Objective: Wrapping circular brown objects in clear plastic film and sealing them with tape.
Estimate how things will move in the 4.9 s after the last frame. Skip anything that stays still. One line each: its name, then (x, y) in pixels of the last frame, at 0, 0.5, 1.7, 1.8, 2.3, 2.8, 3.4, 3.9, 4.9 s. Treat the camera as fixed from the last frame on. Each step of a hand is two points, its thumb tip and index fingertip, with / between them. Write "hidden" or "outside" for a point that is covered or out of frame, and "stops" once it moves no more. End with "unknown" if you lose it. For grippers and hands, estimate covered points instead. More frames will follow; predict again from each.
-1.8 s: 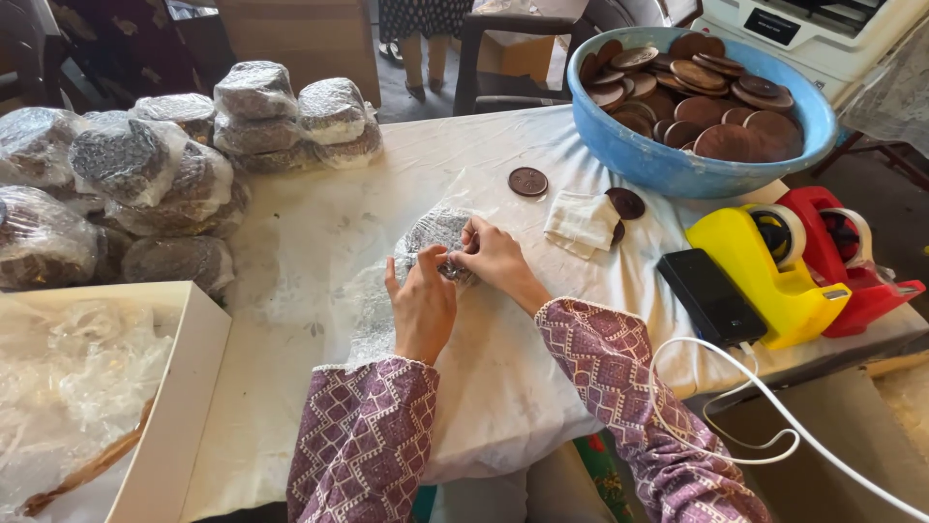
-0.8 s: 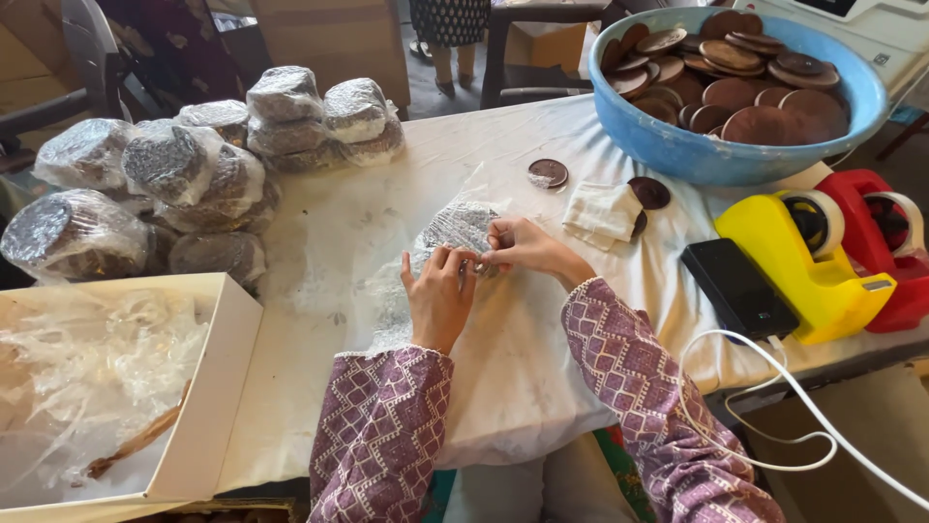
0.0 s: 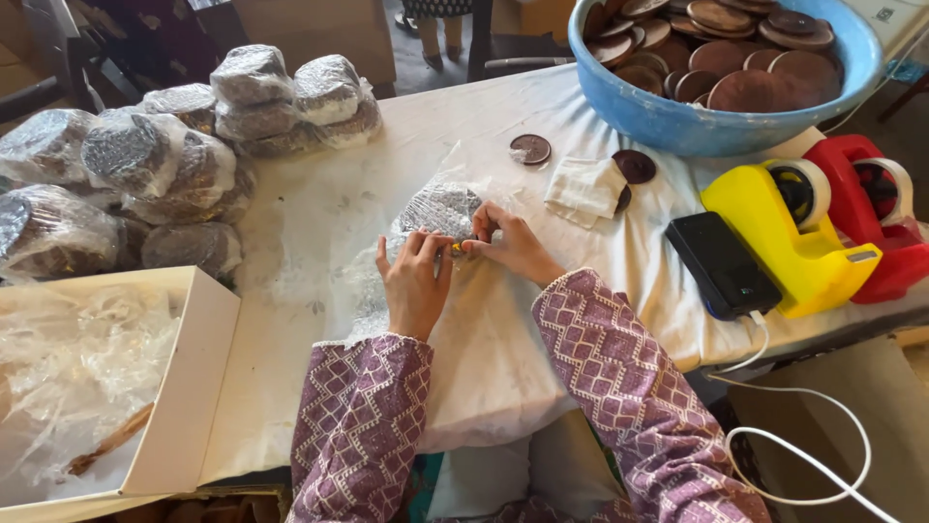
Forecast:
round brown object in clear plastic film: (441, 219) (443, 220) (443, 222) (444, 222) (447, 228) (454, 232) (455, 231) (480, 224) (465, 223)
left hand: (447, 247)/(448, 242) (450, 250)/(448, 242) (475, 264)/(469, 232) (475, 263)/(467, 232) (499, 283)/(501, 273) (483, 389)/(491, 362) (418, 203)/(391, 198) (443, 224)/(420, 210) (433, 245)/(434, 251)
right hand: (466, 245)/(480, 233) (465, 241)/(482, 221) (476, 233)/(495, 216) (479, 237)/(494, 217) (499, 218)/(508, 214) (487, 229)/(497, 213) (495, 222)/(504, 213) (525, 199)/(534, 190) (524, 273)/(513, 271)

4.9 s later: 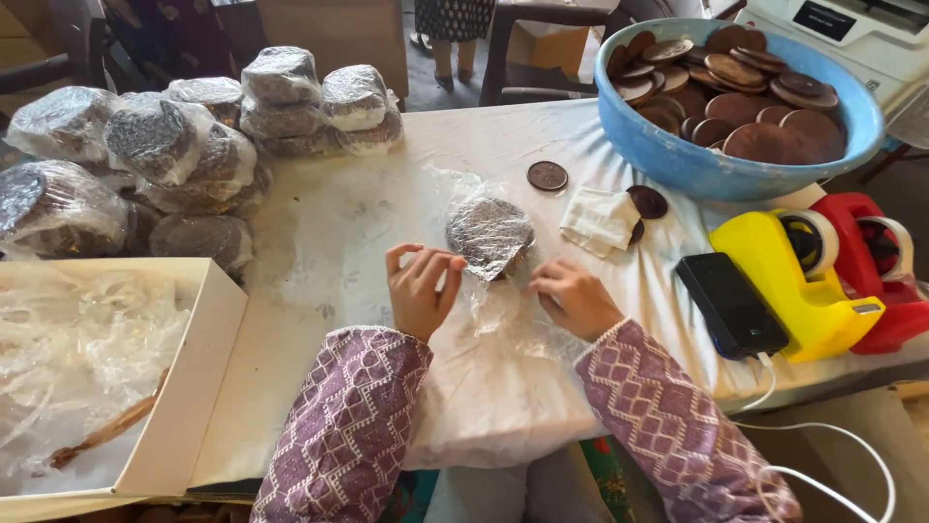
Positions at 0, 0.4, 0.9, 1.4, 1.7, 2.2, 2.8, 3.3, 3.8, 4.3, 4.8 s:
left hand: (459, 258)/(459, 264) (551, 363)/(522, 333) (544, 362)/(542, 360) (556, 361)/(549, 356) (521, 319)/(524, 299) (521, 331)/(528, 313) (442, 313)/(467, 285) (455, 308)/(474, 296) (522, 350)/(519, 309) (519, 332)/(520, 301) (448, 315)/(467, 302)
right hand: (540, 293)/(530, 291) (568, 317)/(553, 317) (566, 308)/(558, 304) (566, 306)/(547, 304) (567, 314)/(548, 304) (544, 303)/(535, 294) (537, 315)/(532, 308) (534, 317)/(527, 307) (538, 305)/(532, 291) (540, 317)/(527, 290) (539, 321)/(530, 312)

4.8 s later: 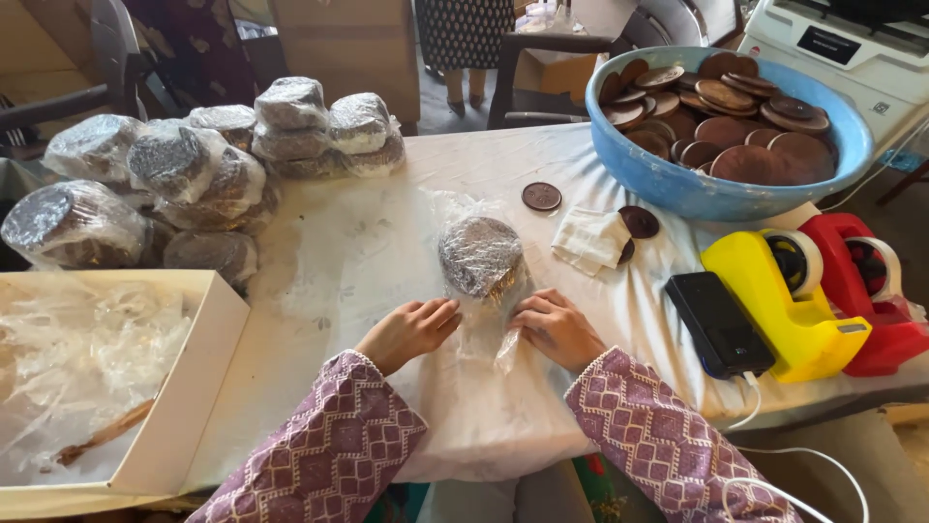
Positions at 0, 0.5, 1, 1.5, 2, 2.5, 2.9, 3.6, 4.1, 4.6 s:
left hand: (435, 327)/(453, 314) (446, 330)/(464, 317) (465, 323)/(466, 316) (471, 327)/(469, 311) (477, 305)/(480, 277) (475, 318)/(485, 301) (505, 339)/(500, 269) (498, 311)/(483, 261) (489, 284)/(468, 240) (488, 280)/(462, 242)
right hand: (523, 334)/(513, 324) (519, 334)/(511, 324) (520, 328)/(509, 320) (518, 330)/(507, 320) (514, 322)/(508, 308) (513, 327)/(510, 317) (518, 315)/(511, 302) (518, 290)/(512, 277) (506, 283)/(506, 271) (505, 284)/(510, 275)

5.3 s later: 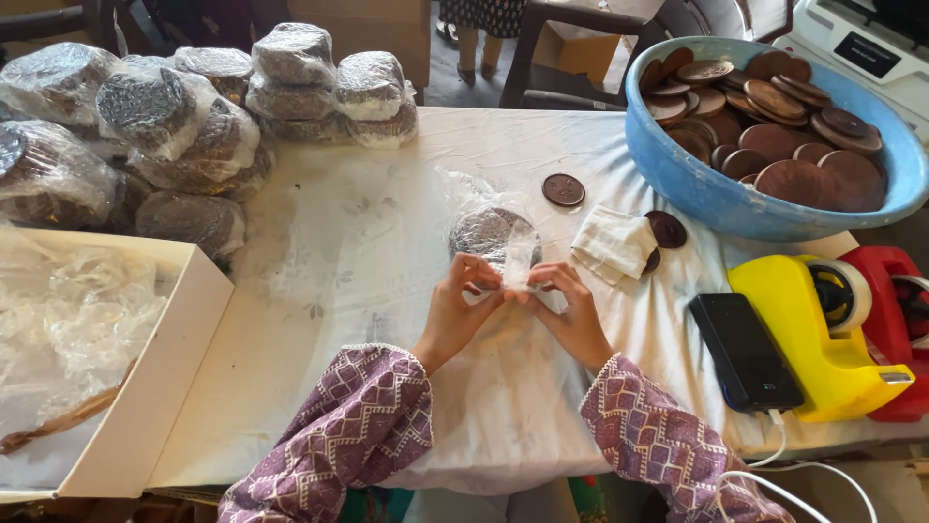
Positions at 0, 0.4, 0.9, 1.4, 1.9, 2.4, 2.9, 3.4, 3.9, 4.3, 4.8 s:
left hand: (508, 294)/(486, 269) (517, 302)/(497, 272) (515, 302)/(508, 289) (521, 309)/(518, 278) (509, 300)/(503, 272) (507, 314)/(503, 302) (500, 298)/(502, 285) (497, 269)/(489, 255) (498, 257)/(425, 223) (490, 250)/(431, 217) (502, 277)/(501, 261)
right hand: (521, 297)/(528, 283) (526, 301)/(527, 288) (525, 300)/(529, 272) (529, 300)/(529, 287) (523, 302)/(526, 283) (523, 321)/(528, 306) (514, 306)/(517, 278) (502, 267)/(514, 243) (506, 256)/(532, 216) (504, 256)/(541, 214) (503, 252)/(539, 216)

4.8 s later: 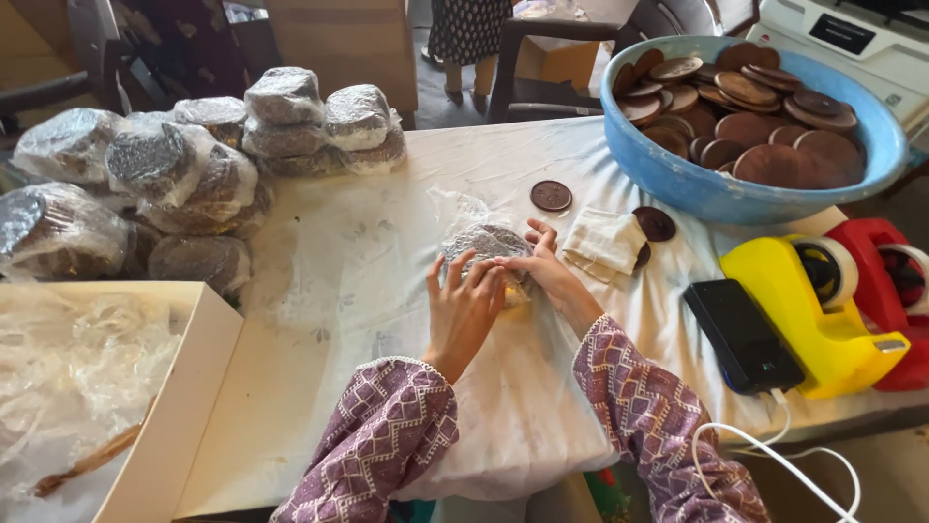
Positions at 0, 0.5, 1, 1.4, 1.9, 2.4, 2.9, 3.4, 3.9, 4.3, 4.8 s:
strip of clear tape: hidden hidden hidden hidden hidden (850, 301) (871, 341) (871, 353) (859, 363) (766, 312) (475, 258)
left hand: (501, 284)/(498, 268) (495, 285)/(493, 265) (504, 289)/(490, 261) (505, 291)/(489, 259) (506, 293)/(490, 261) (507, 293)/(492, 260) (507, 292)/(491, 259) (505, 293)/(489, 259) (505, 288)/(490, 255) (487, 269)/(477, 237) (486, 274)/(437, 222)
right hand: (500, 259)/(534, 221) (609, 256)/(623, 219) (862, 313)/(875, 305) (852, 314)/(852, 323) (851, 320)/(852, 324) (873, 316)/(879, 312) (895, 357)/(907, 345) (876, 362)/(879, 354) (864, 374)/(868, 368) (773, 321)/(776, 312) (486, 260)/(485, 258)

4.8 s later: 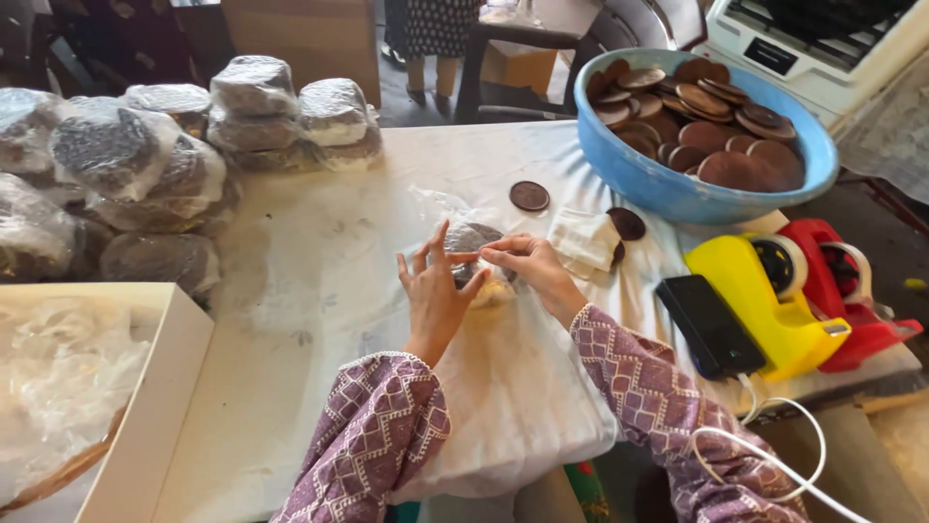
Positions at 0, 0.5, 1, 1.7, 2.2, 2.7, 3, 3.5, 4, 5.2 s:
left hand: (489, 270)/(441, 219) (490, 272)/(440, 217) (494, 271)/(436, 213) (492, 271)/(430, 213) (492, 273)/(436, 224) (484, 278)/(477, 276) (484, 277)/(477, 275) (484, 277)/(477, 274) (481, 277)/(473, 275) (431, 251)/(419, 267)
right hand: (489, 256)/(485, 255) (485, 250)/(485, 245) (490, 252)/(487, 247) (481, 258)/(484, 245) (480, 261)/(487, 242) (480, 259)/(494, 215) (478, 255)/(493, 225) (473, 241)/(498, 233) (487, 235)/(501, 235) (514, 222)/(511, 244)

